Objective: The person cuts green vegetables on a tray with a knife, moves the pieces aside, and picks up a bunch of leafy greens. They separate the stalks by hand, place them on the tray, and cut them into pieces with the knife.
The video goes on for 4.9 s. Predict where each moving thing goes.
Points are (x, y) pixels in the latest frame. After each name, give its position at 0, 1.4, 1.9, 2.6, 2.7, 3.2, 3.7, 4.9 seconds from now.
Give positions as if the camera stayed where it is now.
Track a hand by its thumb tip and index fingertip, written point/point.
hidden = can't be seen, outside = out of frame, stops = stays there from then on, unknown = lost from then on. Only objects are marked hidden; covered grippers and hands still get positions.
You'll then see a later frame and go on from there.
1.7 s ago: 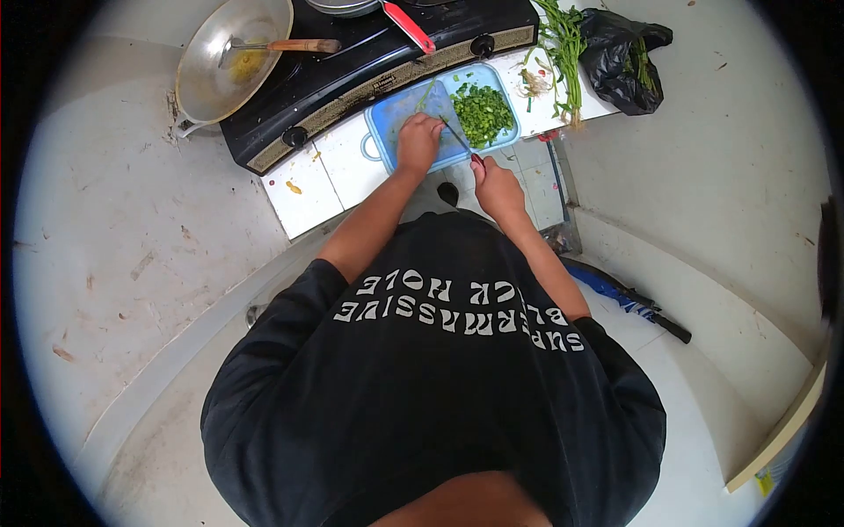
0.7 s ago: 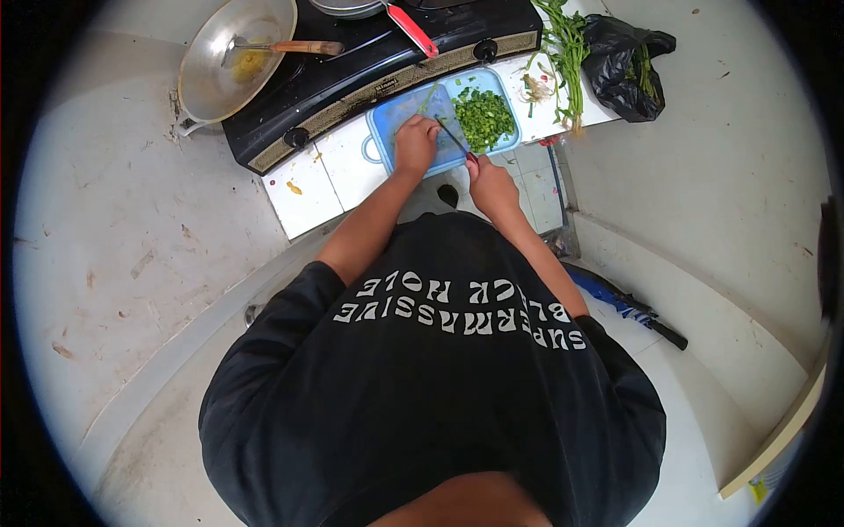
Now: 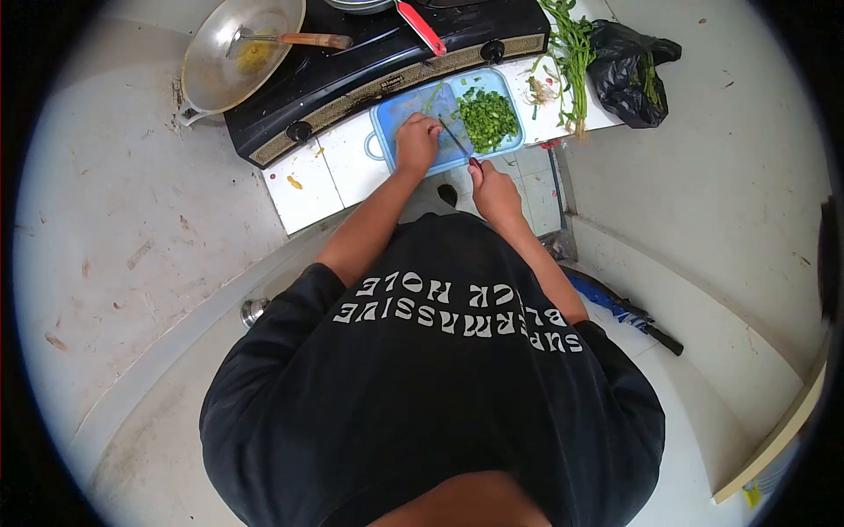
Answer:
left hand: (440, 128)/(438, 126) (439, 132)/(414, 124) (438, 132)/(413, 123) (438, 133)/(413, 122) (440, 133)/(414, 122) (428, 138)/(417, 127) (401, 145)/(391, 135) (424, 133)/(429, 128)

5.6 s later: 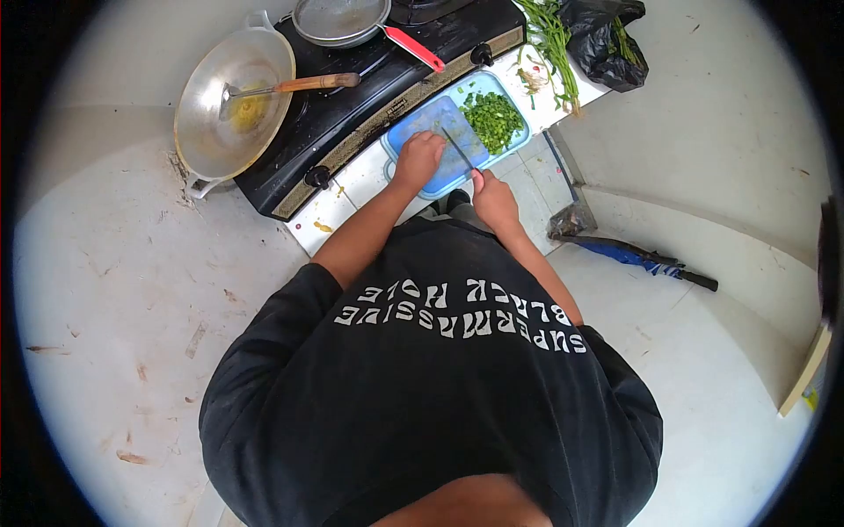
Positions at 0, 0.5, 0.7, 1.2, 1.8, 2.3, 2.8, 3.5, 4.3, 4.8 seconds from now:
knife with dark red handle: (468, 162) (466, 166) (469, 171) (465, 165) (462, 172) (465, 176) (465, 182) (464, 175) (454, 178) (462, 179)
thin green vegetable stem: (439, 130) (436, 129) (439, 129) (435, 132) (434, 135) (436, 140) (436, 144) (432, 145) (427, 148) (425, 148)
left hand: (442, 147)/(441, 145) (443, 146)/(439, 145) (442, 145)/(439, 144) (438, 150)/(440, 148) (437, 150)/(435, 153) (435, 152)/(433, 152) (433, 153)/(428, 153) (430, 151)/(428, 149) (429, 154)/(417, 153) (427, 156)/(420, 152)
right hand: (475, 173)/(481, 181) (471, 175)/(477, 184) (473, 179)/(479, 188) (470, 175)/(476, 183) (468, 180)/(476, 189) (471, 187)/(477, 196) (471, 192)/(476, 199) (470, 188)/(475, 196) (458, 186)/(466, 194) (466, 190)/(473, 199)

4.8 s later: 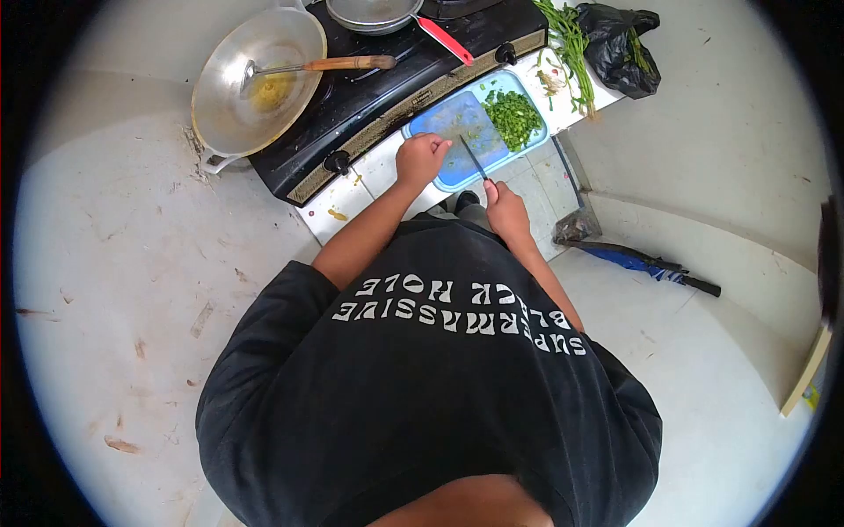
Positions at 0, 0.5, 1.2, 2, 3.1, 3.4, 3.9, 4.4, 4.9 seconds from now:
left hand: (449, 148)/(441, 144) (445, 150)/(443, 148) (445, 151)/(442, 148) (443, 151)/(438, 150) (442, 151)/(428, 142) (442, 151)/(427, 140) (441, 154)/(423, 142) (433, 148)/(424, 141) (424, 150)/(417, 144)

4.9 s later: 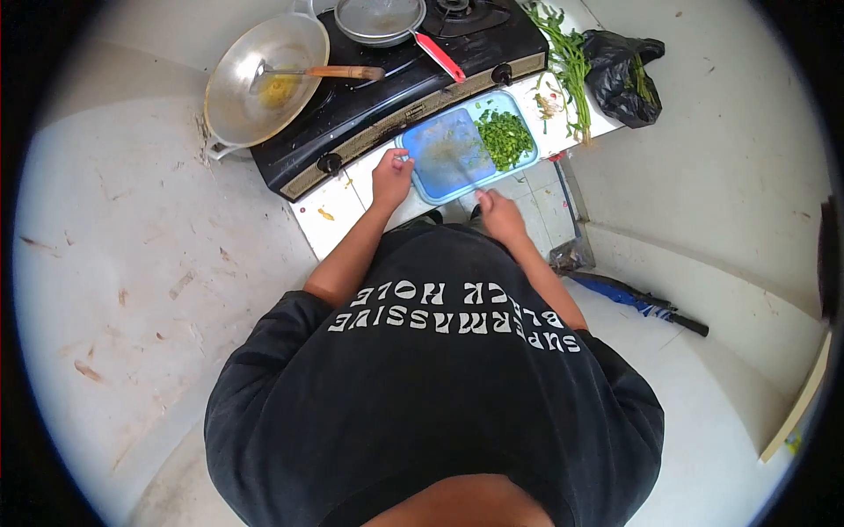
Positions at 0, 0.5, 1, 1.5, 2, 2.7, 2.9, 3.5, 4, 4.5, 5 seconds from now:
knife with dark red handle: (473, 184) (486, 173) (538, 158) (527, 155) (523, 148) (571, 135) (575, 122) (599, 127) stops
bunch of leafy greens with roots: (571, 70) (571, 70) (571, 70) (571, 70) (571, 70) (571, 70) (571, 70) (575, 68) (572, 62) (599, 57) (603, 66)
left hand: (413, 161)/(408, 155) (396, 175)/(389, 170) (438, 165)/(431, 161) (440, 171)/(435, 166) (437, 149)/(433, 144) (495, 129)/(492, 121) (504, 127)/(502, 119) (515, 133)/(512, 126) (528, 135)/(523, 129) (588, 82)/(578, 80) (604, 86)/(599, 94)
right hand: (479, 192)/(485, 200) (475, 187)/(481, 190) (518, 165)/(520, 173) (504, 166)/(504, 180) (506, 166)/(505, 178) (547, 152)/(550, 155) (549, 139)/(553, 136) (586, 118)/(592, 114) (593, 103)/(594, 102) (622, 92)/(619, 88) (625, 106)/(621, 104)

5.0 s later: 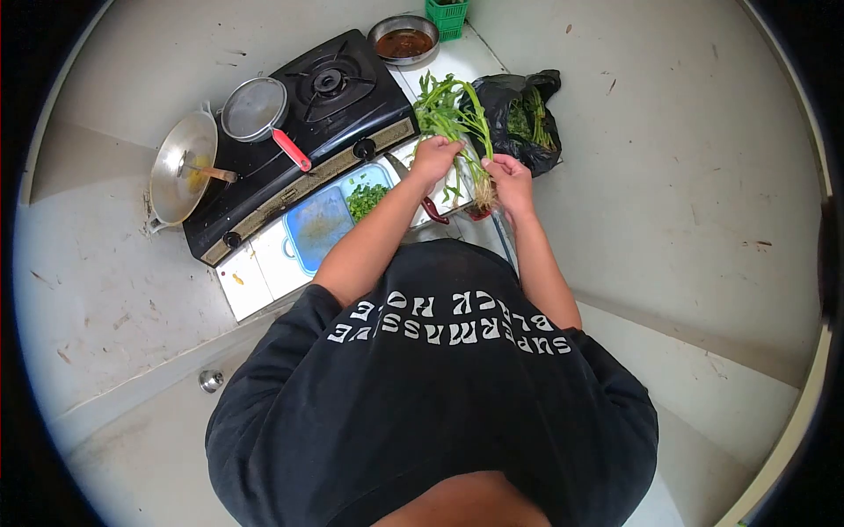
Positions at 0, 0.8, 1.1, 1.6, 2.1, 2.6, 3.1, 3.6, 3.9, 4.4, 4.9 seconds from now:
bunch of leafy greens with roots: (470, 119) (490, 106) (501, 83) (505, 61) (476, 91) (497, 101) (455, 129) (460, 131) (462, 126) (443, 125) (446, 134)
single long green stalk: hidden (487, 132) (491, 119) (499, 97) (484, 153) (412, 197) (403, 197) (406, 192) (396, 184) (334, 184) (296, 209)
left hand: (462, 142)/(460, 152) (454, 155)/(442, 138) (472, 164)/(457, 138) (461, 178)/(461, 161) (476, 162)/(474, 153) (435, 154)/(433, 149) (448, 129)/(452, 126) (459, 139)/(451, 121) (416, 137)/(408, 120) (281, 177)/(297, 161) (249, 200)/(268, 188)
right hand: (484, 161)/(485, 158) (512, 148)/(514, 146) (518, 136)/(520, 131) (530, 118)/(531, 112) (499, 141)/(501, 136) (512, 143)/(511, 139) (483, 171)/(481, 168) (483, 164)/(483, 164) (487, 159)/(485, 159) (460, 158)/(465, 155) (387, 178)/(388, 161)

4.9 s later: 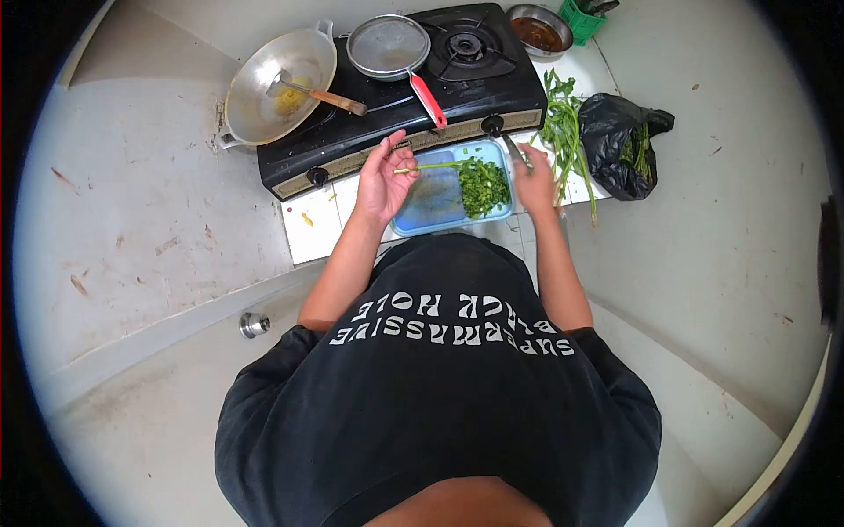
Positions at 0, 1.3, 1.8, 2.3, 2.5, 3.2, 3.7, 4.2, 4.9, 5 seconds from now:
single long green stalk: (434, 166) (416, 181) (429, 166) (412, 174) (411, 172) (425, 165) (407, 160) (394, 164) (383, 158) (367, 153)
left hand: (382, 140)/(404, 134) (407, 188)/(406, 159) (416, 172)/(420, 162) (414, 185)/(418, 183) (413, 186)/(415, 183) (411, 172)/(417, 162) (404, 168)/(410, 164) (412, 182)/(413, 166) (408, 186)/(406, 156) (397, 175)/(391, 148)
right hand: (518, 162)/(521, 146) (441, 179)/(442, 175) (444, 175)/(445, 172) (427, 193)/(426, 193) (426, 192)/(425, 193) (438, 176)/(438, 178) (426, 194)/(425, 190) (420, 197)/(421, 201) (450, 163)/(448, 165) (441, 160)/(440, 159)

